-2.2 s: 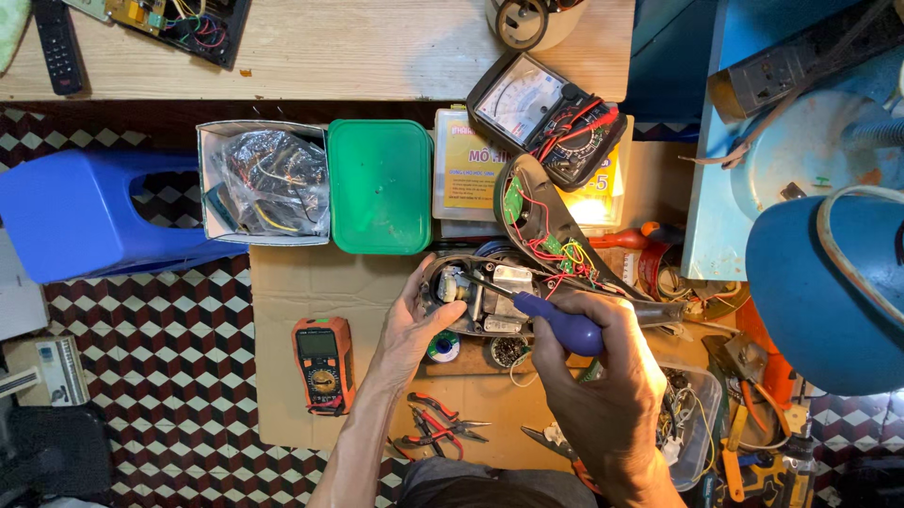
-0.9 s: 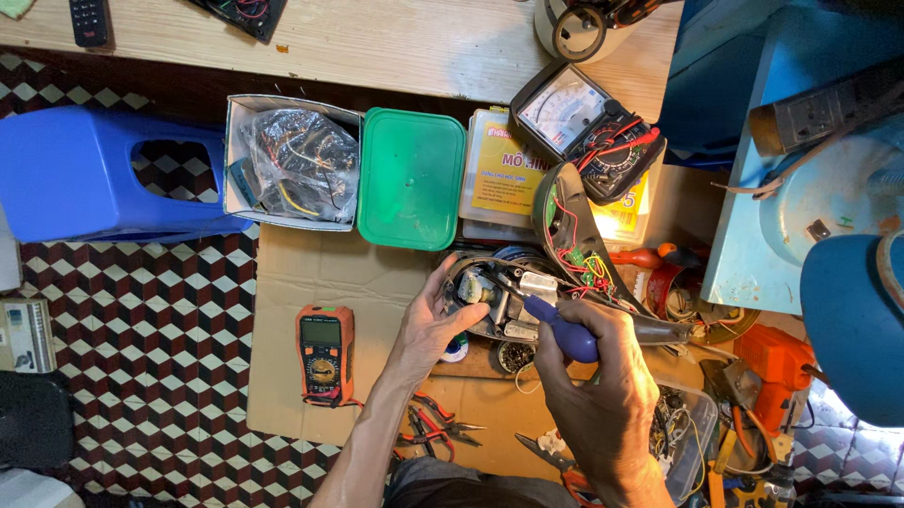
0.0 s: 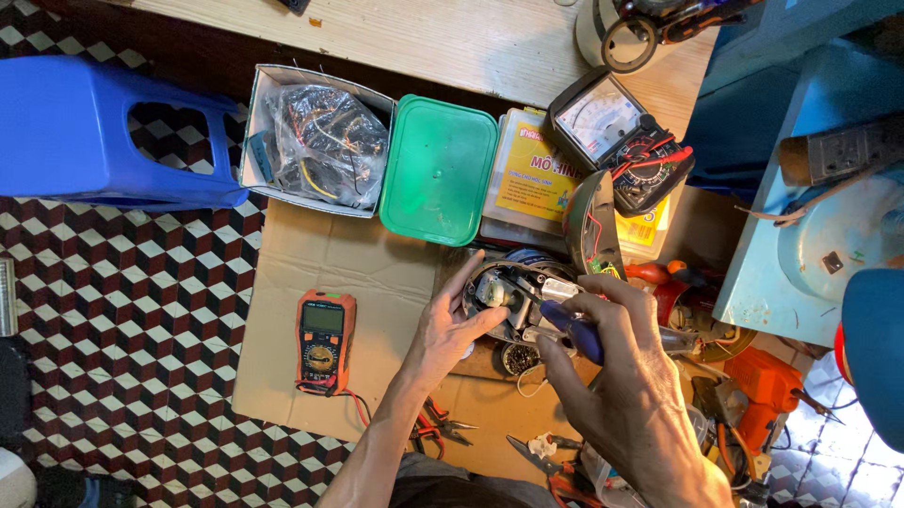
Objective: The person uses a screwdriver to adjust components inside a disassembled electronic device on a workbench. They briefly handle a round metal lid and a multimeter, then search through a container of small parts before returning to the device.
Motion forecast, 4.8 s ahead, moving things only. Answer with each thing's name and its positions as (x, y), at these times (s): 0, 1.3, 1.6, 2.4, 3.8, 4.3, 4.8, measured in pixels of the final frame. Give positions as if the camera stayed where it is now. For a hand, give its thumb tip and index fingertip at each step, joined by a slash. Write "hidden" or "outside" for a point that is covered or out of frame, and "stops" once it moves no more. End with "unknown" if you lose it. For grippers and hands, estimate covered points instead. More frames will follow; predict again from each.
opened handheld electric massager: (530, 303) (531, 298) (534, 298) (544, 306) (546, 312) (543, 312) (539, 310)
left hand: (501, 313)/(479, 254) (507, 313)/(491, 255) (507, 311)/(491, 255) (508, 309)/(498, 263) (517, 317)/(494, 260) (515, 319)/(490, 261) (511, 315)/(486, 257)
right hand: (548, 348)/(574, 312) (538, 321)/(555, 303) (539, 334)/(559, 305) (579, 330)/(595, 326) (599, 364)/(569, 319) (600, 362)/(568, 319) (561, 367)/(563, 323)

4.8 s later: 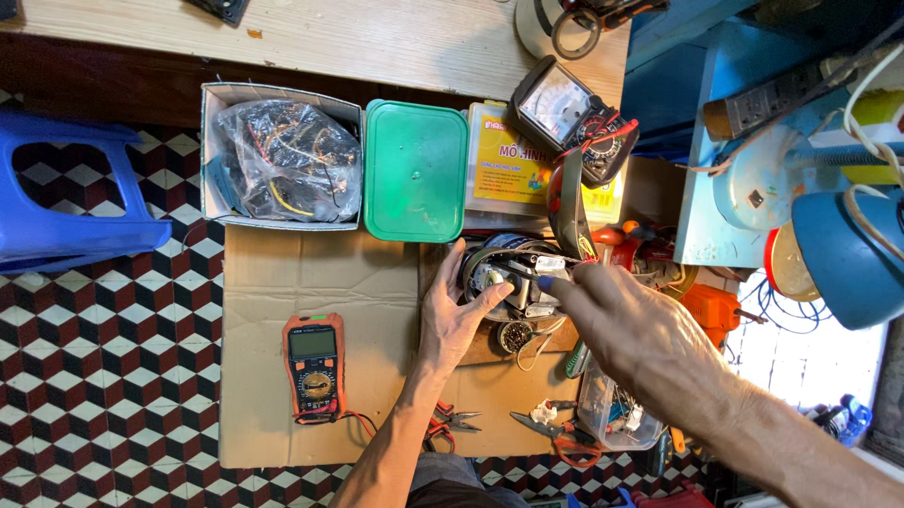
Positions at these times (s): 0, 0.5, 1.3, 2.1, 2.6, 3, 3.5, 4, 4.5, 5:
right hand: (569, 318)/(563, 280) (564, 302)/(573, 260) (575, 321)/(579, 295) (570, 317)/(571, 281) (563, 307)/(568, 279) (552, 305)/(568, 298) (553, 305)/(573, 299) (568, 320)/(574, 301) (593, 324)/(559, 282) (565, 307)/(577, 297)

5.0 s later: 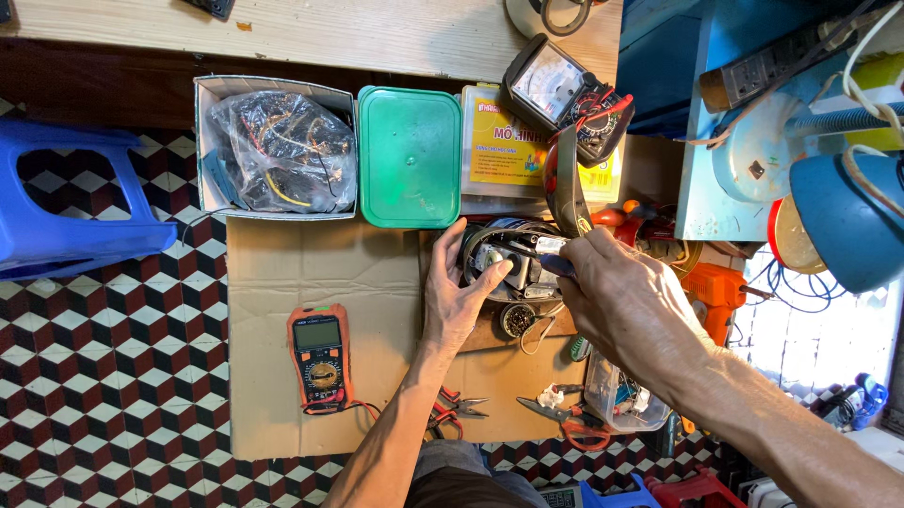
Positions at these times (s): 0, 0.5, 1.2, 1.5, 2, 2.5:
blue-handled screwdriver: (557, 264) (560, 268) (550, 267) (554, 267) (553, 260) (600, 304)
left hand: (504, 267)/(465, 221) (505, 266)/(464, 221) (504, 266)/(465, 221) (504, 266)/(464, 221) (505, 261)/(465, 218) (494, 288)/(457, 225)
right hand: (565, 283)/(578, 273) (558, 281)/(578, 275) (585, 303)/(567, 265) (556, 292)/(576, 274) (545, 279)/(561, 245) (589, 311)/(611, 282)

